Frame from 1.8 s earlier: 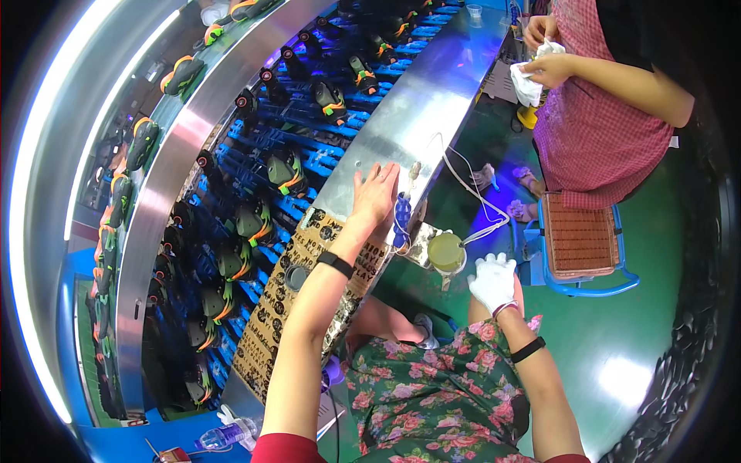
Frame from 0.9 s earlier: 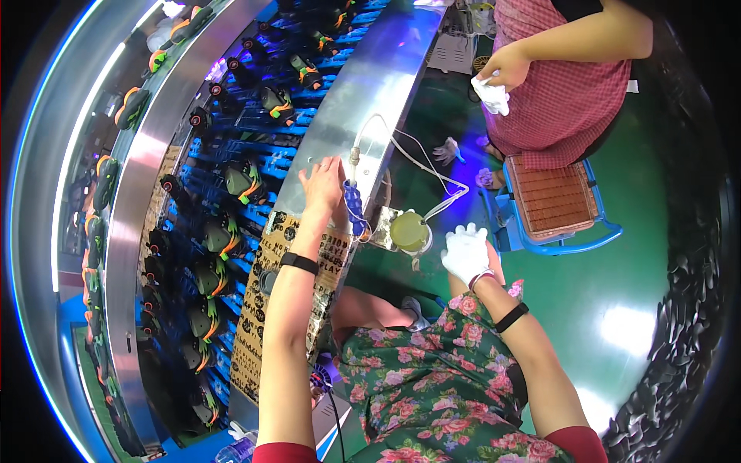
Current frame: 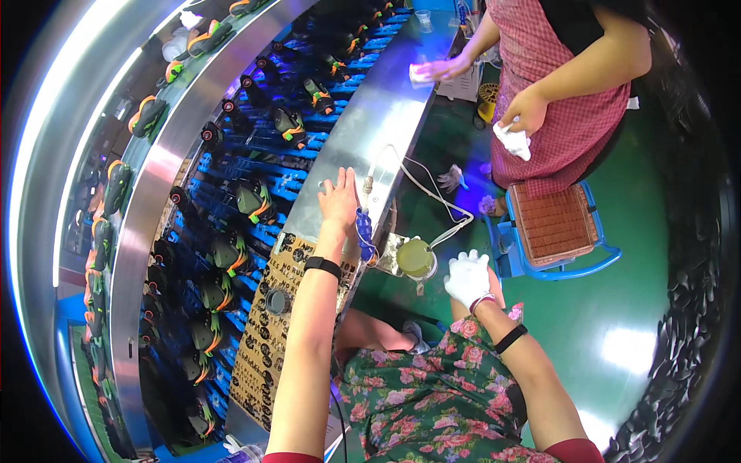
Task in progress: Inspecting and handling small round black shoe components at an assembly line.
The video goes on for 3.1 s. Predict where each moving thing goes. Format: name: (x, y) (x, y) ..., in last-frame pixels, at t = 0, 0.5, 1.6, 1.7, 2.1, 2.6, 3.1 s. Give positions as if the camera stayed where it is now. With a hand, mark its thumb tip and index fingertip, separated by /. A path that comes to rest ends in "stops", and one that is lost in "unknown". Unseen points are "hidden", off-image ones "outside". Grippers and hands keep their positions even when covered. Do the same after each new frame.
left hand: (355, 194)/(346, 169) (343, 226)/(328, 202) (381, 342)/(358, 321) (387, 353)/(367, 332) (373, 378)/(351, 361) (371, 374)/(352, 358) (360, 374)/(349, 361)
right hand: (450, 279)/(458, 270) (448, 275)/(453, 268) (485, 268)/(494, 260) (486, 268)/(496, 260) (483, 270)/(491, 258) stops

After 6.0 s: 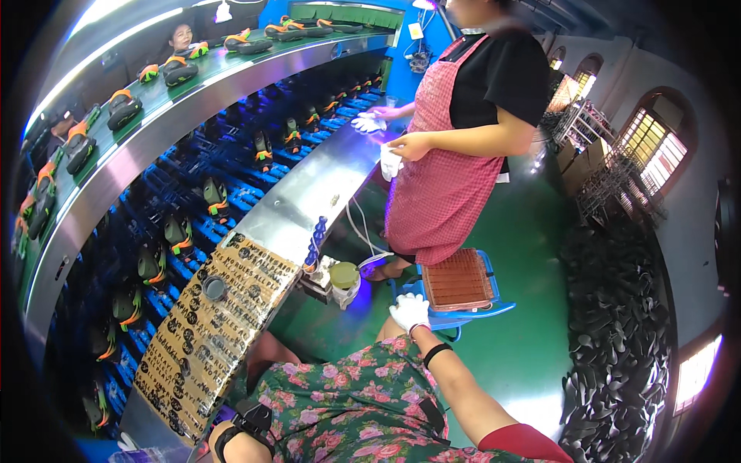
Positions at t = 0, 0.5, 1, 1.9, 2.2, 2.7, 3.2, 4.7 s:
right hand: (393, 308)/(401, 303) (395, 307)/(402, 302) (378, 305)/(386, 301) (382, 306)/(389, 302) (386, 311)/(394, 302) (379, 308)/(386, 302) (390, 306)/(396, 301) (381, 309)/(386, 303)

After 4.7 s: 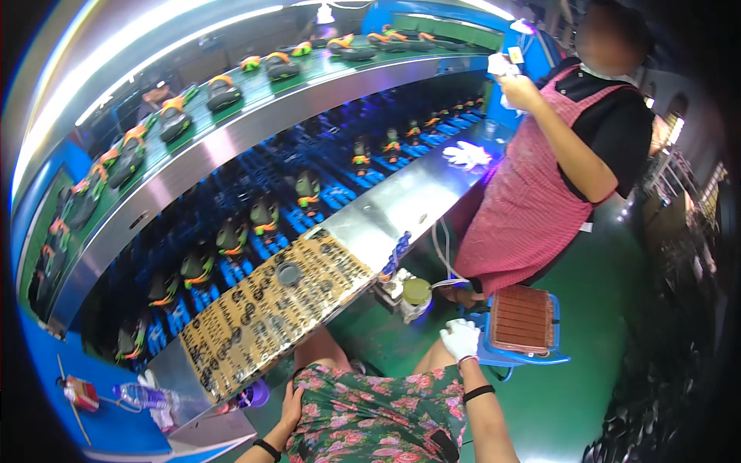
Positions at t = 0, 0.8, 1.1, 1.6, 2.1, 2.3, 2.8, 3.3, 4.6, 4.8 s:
right hand: (444, 332)/(450, 328) (455, 336)/(461, 335) (444, 333)/(451, 331) (443, 333)/(449, 331) (455, 337)/(461, 335) stops

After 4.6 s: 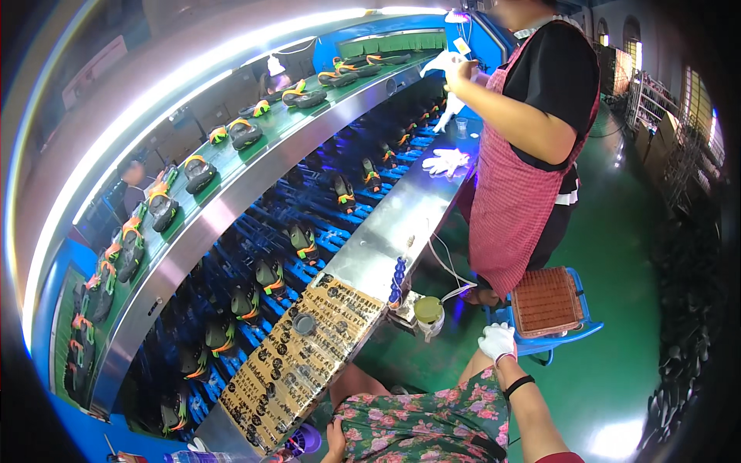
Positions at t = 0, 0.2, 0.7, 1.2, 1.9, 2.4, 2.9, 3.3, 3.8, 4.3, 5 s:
left hand: (338, 416)/(338, 418) (338, 416)/(338, 417) (338, 416)/(339, 418) (339, 413)/(342, 415) (336, 415)/(339, 416) (342, 412)/(345, 414) (342, 410)/(345, 412) (338, 415)/(341, 415) (340, 414)/(339, 417) (340, 422)/(334, 419) (376, 380)/(364, 379)

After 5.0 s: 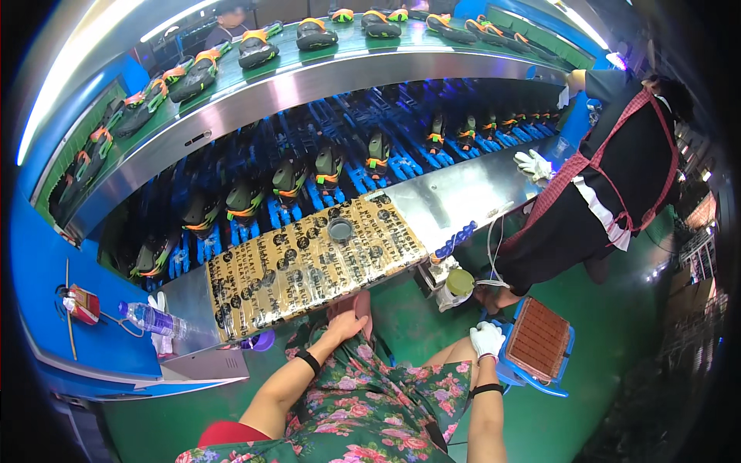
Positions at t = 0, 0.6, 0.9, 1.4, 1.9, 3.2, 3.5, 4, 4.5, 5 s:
left hand: (368, 319)/(355, 311) (362, 318)/(350, 327) (358, 317)/(345, 325) (351, 320)/(340, 319) (354, 316)/(344, 324) (356, 316)/(345, 323) (350, 314)/(339, 317) (353, 315)/(345, 324) (368, 311)/(354, 308) (346, 312)/(338, 306)

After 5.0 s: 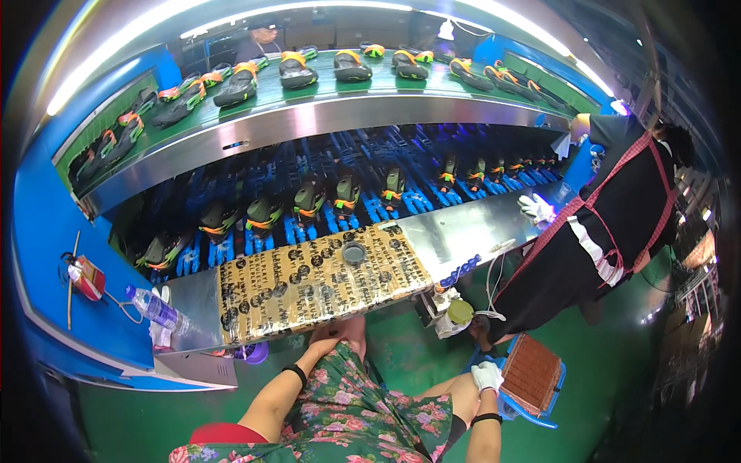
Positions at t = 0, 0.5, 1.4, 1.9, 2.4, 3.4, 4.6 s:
left hand: (347, 333)/(339, 328) (334, 332)/(330, 331) (310, 337)/(320, 341) (328, 346)/(328, 342) (317, 344)/(319, 352) (377, 395)/(380, 382) (342, 346)/(331, 345)

